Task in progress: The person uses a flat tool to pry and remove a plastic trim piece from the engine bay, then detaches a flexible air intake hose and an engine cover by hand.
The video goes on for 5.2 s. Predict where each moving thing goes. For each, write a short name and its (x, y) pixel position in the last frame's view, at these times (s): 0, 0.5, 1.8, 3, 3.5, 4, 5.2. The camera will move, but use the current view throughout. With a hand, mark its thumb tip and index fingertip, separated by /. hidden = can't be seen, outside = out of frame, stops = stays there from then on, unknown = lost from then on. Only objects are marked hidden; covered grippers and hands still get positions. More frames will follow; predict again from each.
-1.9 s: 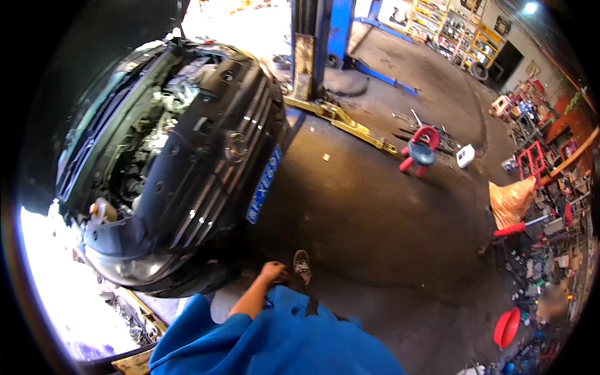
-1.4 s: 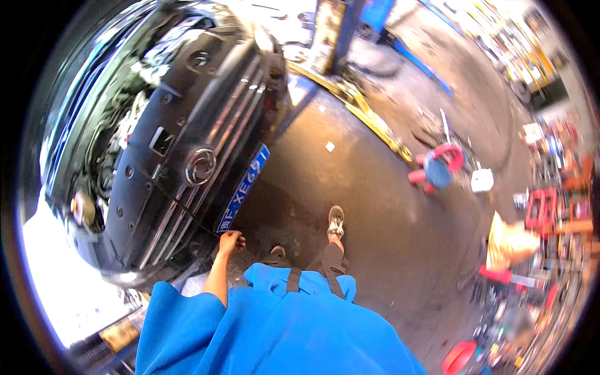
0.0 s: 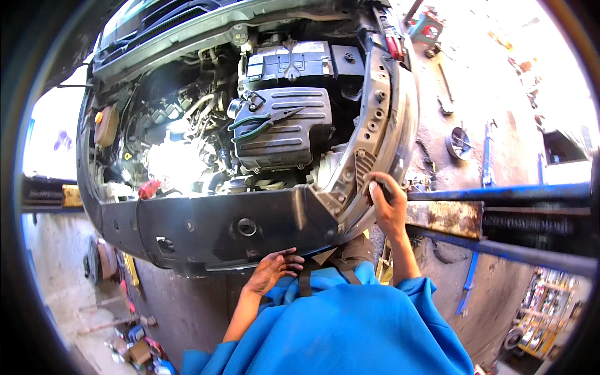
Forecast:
left hand: (279, 257)/(294, 251) (276, 260)/(284, 255) (287, 270)/(279, 267) (295, 258)/(289, 258) (294, 258)/(294, 260) (291, 256)/(291, 257) (288, 252)/(287, 254)
right hand: (372, 186)/(368, 179) (348, 155)/(342, 148) (277, 57)/(268, 32) (243, 90)/(233, 83) (230, 113)/(236, 110) (229, 119)/(230, 111) (269, 199)/(279, 196)

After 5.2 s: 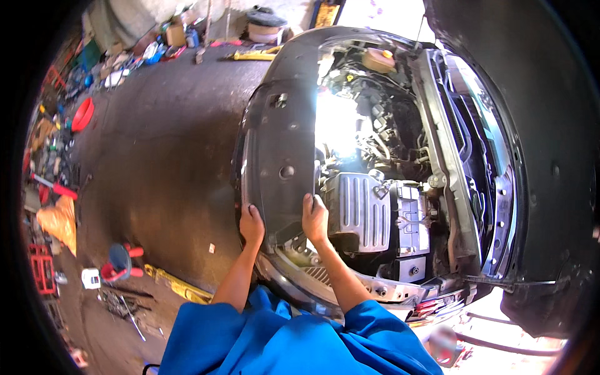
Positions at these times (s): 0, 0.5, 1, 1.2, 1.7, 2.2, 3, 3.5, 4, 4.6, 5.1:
work light with red handle: (324, 101) (324, 101) (327, 97) (338, 94) (330, 111) (336, 114) stops
left hand: (250, 206)/(248, 205) (295, 95)/(297, 87) (312, 80)/(310, 77) (315, 81)/(313, 78) (307, 109)/(310, 101) (294, 185)/(295, 180) (328, 275)/(332, 269) (327, 261)/(330, 256) (329, 259)/(330, 251) (336, 256)/(332, 245) (339, 254)/(338, 246)
right hand: (307, 194)/(306, 203) (297, 199)/(297, 207) (289, 201)/(294, 206) (297, 209)/(308, 207) (295, 212)/(309, 206) (347, 294)/(356, 286) (349, 290)/(360, 289) (345, 289)/(356, 288) (339, 291)/(350, 286) stops

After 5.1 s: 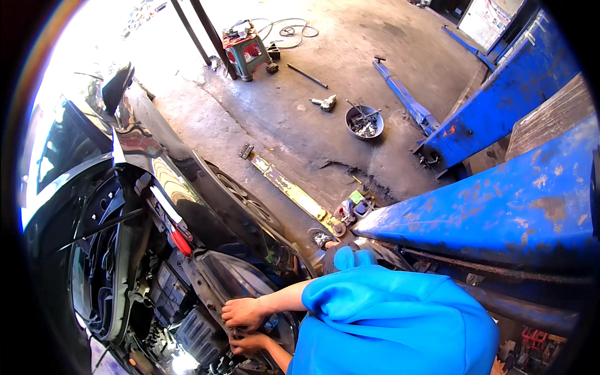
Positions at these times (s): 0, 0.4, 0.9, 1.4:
left hand: (233, 331)/(230, 335) (239, 324)/(233, 329) (235, 310)/(229, 318) (283, 358)/(282, 362)
right hand: (243, 331)/(236, 324) (246, 322)/(238, 319) (235, 305)/(230, 303) (231, 310)/(226, 311)

